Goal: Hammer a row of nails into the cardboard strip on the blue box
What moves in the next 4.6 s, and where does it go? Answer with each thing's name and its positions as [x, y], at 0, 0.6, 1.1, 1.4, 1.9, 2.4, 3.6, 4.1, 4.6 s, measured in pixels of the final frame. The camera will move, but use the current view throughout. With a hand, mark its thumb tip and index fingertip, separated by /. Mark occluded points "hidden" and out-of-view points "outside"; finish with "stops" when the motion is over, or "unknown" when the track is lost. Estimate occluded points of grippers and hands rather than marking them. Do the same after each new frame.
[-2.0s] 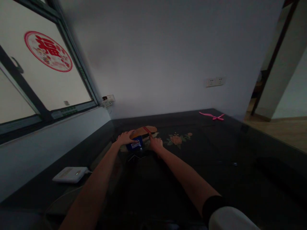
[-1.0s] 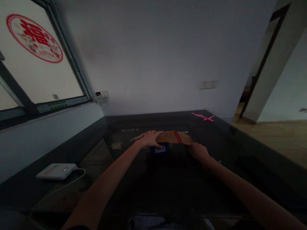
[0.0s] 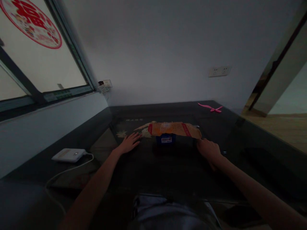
bunch of small metal nails: [130, 143] [130, 143] [130, 143] [130, 143] [130, 143] [130, 143] [167, 158] [167, 158] [165, 157]
left hand: [140, 142]/[142, 135] [150, 151]/[154, 142] [156, 167]/[163, 154] [173, 168]/[182, 158] [173, 166]/[181, 156] [129, 144]/[129, 138] [164, 158]/[163, 148] [161, 156]/[165, 148] [158, 147]/[158, 141]

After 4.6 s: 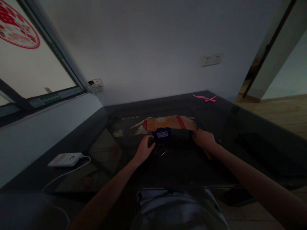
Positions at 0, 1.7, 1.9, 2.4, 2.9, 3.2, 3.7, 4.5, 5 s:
right hand: [193, 134]/[193, 134] [193, 134]/[194, 132] [193, 134]/[194, 133] [193, 135]/[195, 135] [193, 134]/[195, 135] [199, 121]/[195, 119] [188, 124]/[186, 119] [199, 117]/[195, 117] [198, 129]/[196, 127]

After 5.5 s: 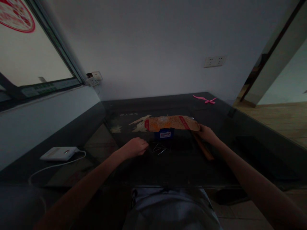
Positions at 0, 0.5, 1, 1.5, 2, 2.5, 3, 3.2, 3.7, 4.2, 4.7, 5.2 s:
wooden-handled hammer: [201, 142] [201, 142] [201, 142] [201, 142] [205, 131] [211, 107] [179, 104] [178, 105] [175, 113] [178, 109] [177, 112] [187, 112]
small metal nail: [149, 147] [151, 126] [155, 118] stops
left hand: [144, 150]/[145, 150] [150, 128]/[151, 126] [154, 117]/[154, 116] [155, 118]/[156, 118] stops
right hand: [196, 130]/[194, 127] [195, 130]/[194, 127] [190, 138]/[195, 137] [194, 139]/[196, 135] [205, 136]/[203, 130] [212, 113]/[209, 113] [188, 112]/[195, 116] [186, 114]/[192, 117] [185, 121]/[189, 123] [186, 119]/[190, 121] [186, 121]/[189, 123] [188, 122]/[190, 126]

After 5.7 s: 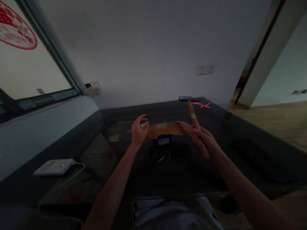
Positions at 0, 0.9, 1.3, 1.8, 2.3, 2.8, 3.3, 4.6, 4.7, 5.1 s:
wooden-handled hammer: [196, 123] [196, 121] [194, 123] [190, 125] [191, 124] [190, 124] [189, 125] [176, 114] [174, 117] [174, 122]
small metal nail: hidden hidden [154, 151] [158, 147] [151, 123] [156, 122] [155, 124] [155, 125] stops
left hand: [147, 123]/[147, 117] [154, 150]/[156, 150] [153, 149]/[152, 150] [157, 150]/[160, 148] [150, 127]/[149, 125] [155, 122]/[155, 122] [155, 124]/[156, 123] stops
right hand: [192, 129]/[191, 128] [192, 131]/[193, 131] [190, 133]/[192, 133] [189, 131]/[190, 136] [189, 132]/[190, 136] [188, 132]/[189, 137] [186, 133]/[189, 138] [181, 125]/[186, 125] [181, 127]/[185, 127] [181, 129]/[184, 129]

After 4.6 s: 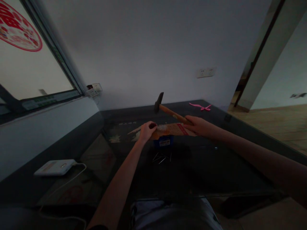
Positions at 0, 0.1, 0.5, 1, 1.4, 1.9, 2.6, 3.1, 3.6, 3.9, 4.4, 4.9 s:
wooden-handled hammer: [178, 116] [176, 120] [176, 124] [176, 123] [174, 120] [173, 119] [174, 118] [191, 123] [196, 129] [192, 132] stops
small metal nail: hidden hidden hidden hidden hidden hidden hidden hidden hidden [156, 155] [151, 154] [160, 148]
left hand: [156, 127]/[156, 126] [156, 127]/[156, 126] [156, 128]/[157, 127] [156, 127]/[157, 126] [156, 127]/[157, 126] [155, 127]/[156, 127] [155, 127]/[156, 127] [151, 125]/[151, 123] [160, 154]/[161, 155] [155, 156]/[154, 155] [149, 155]/[150, 155] [159, 149]/[160, 148]
right hand: [183, 127]/[187, 127] [183, 129]/[186, 129] [183, 131]/[186, 132] [183, 131]/[186, 132] [182, 129]/[185, 130] [180, 129]/[184, 130] [181, 127]/[185, 128] [190, 135]/[191, 134] [192, 137]/[196, 140] [189, 140]/[193, 142] stops

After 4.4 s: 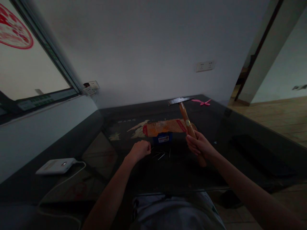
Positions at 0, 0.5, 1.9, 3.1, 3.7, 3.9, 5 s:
wooden-handled hammer: [189, 128] [189, 128] [188, 130] [178, 116] stops
small metal nail: [151, 150] [159, 144] [158, 122] stops
left hand: [148, 151]/[150, 151] [158, 146]/[159, 144] [157, 122]/[157, 121] stops
right hand: [186, 136]/[189, 138] [186, 136]/[190, 138] [184, 137]/[187, 138] [183, 125]/[189, 125] [183, 125]/[189, 125] stops

